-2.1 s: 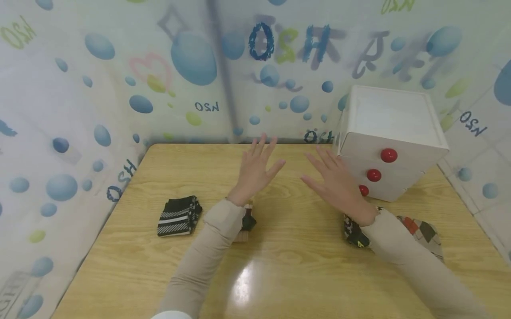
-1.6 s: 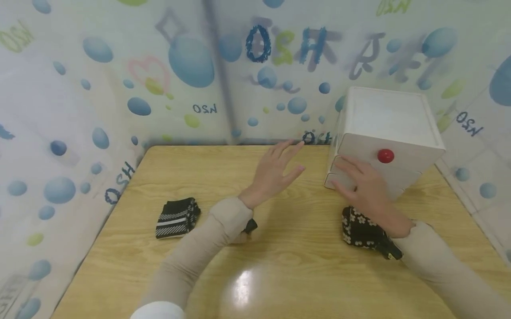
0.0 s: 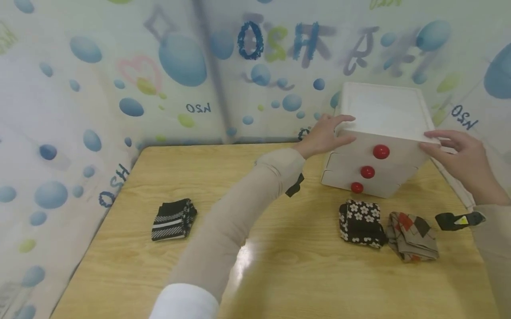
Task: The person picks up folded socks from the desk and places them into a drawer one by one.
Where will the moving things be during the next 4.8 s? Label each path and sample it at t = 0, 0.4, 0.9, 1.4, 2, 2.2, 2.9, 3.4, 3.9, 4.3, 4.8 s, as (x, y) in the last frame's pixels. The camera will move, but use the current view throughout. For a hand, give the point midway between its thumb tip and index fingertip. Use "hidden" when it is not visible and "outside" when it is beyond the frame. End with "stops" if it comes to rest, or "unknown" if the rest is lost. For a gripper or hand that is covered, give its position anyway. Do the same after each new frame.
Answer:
white drawer cabinet with red knobs: (380, 139) (380, 140) (379, 139) (373, 140) (348, 141) (339, 142) (303, 141) (285, 138) (282, 136) stops
white drawer with red knob: (381, 147) (381, 148) (380, 147) (374, 148) (349, 151) (339, 151) (304, 151) (286, 148) (283, 146) stops
left hand: (351, 128) (349, 130) (348, 130) (341, 132) (316, 136) (306, 138) (270, 140) (253, 139) stops
right hand: (422, 139) (421, 139) (418, 141) (411, 142) (383, 142) (371, 141) (333, 138) (314, 135) (311, 133) stops

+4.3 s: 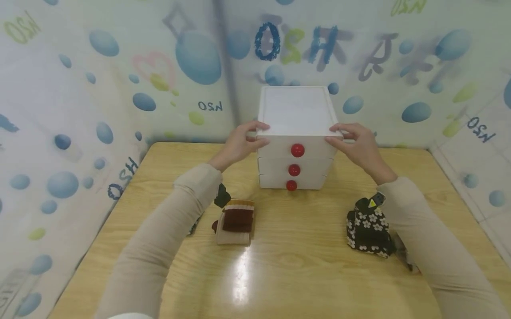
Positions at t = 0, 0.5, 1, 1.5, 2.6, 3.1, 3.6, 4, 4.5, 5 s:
left hand: (264, 135) (266, 135) (265, 135) (265, 135) (266, 132) (269, 142) (288, 157) (290, 151) (294, 150) (295, 151)

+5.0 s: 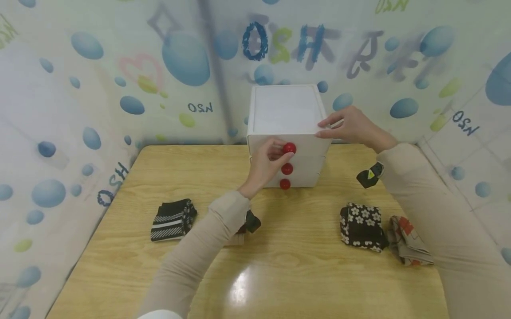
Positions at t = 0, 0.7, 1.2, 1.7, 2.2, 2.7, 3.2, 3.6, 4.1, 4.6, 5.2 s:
white drawer with red knob: (289, 145) (289, 147) (289, 150) (290, 156) (292, 165) (293, 170) stops
left hand: (285, 150) (286, 152) (285, 159) (286, 174) (288, 194) (287, 208) (290, 213) (293, 215) (285, 215) (238, 211) (170, 188)

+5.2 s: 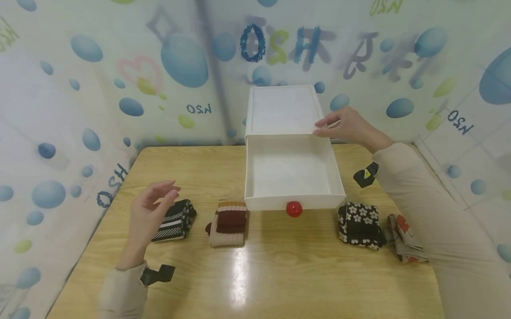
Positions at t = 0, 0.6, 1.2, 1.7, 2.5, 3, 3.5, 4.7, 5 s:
left hand: (170, 187) (164, 191) (160, 204) (161, 208) (162, 210) (160, 210) (162, 209) (166, 212) (168, 208)

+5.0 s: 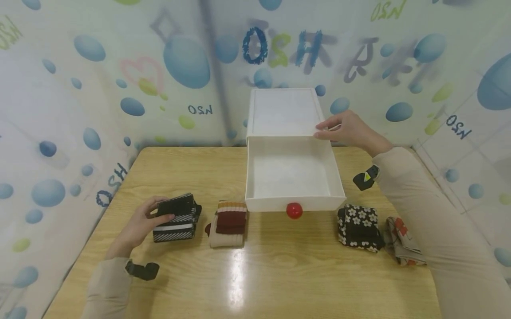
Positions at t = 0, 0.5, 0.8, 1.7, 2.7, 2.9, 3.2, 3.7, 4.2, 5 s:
black and white striped folded socks: (176, 219) (181, 209) (188, 197) (238, 161) (291, 158) (301, 159) (308, 165) (310, 165) (312, 166) (308, 170)
left hand: (168, 209) (172, 197) (177, 185) (227, 145) (285, 140) (295, 142) (303, 147) (305, 146) (309, 149) (307, 152)

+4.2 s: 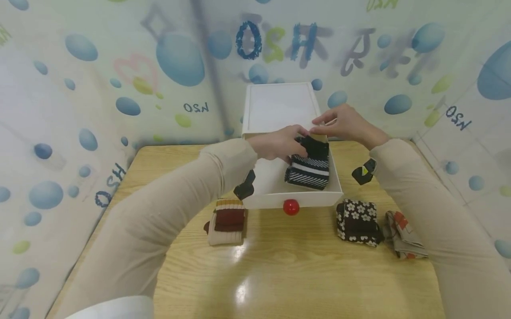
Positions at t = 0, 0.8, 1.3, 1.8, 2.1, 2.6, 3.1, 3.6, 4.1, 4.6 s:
black and white striped folded socks: (308, 163) (304, 167) (302, 168) stops
left hand: (304, 146) (303, 149) (303, 145) (301, 145) (298, 147) (276, 127) (248, 127) (217, 139) (217, 165) (220, 191)

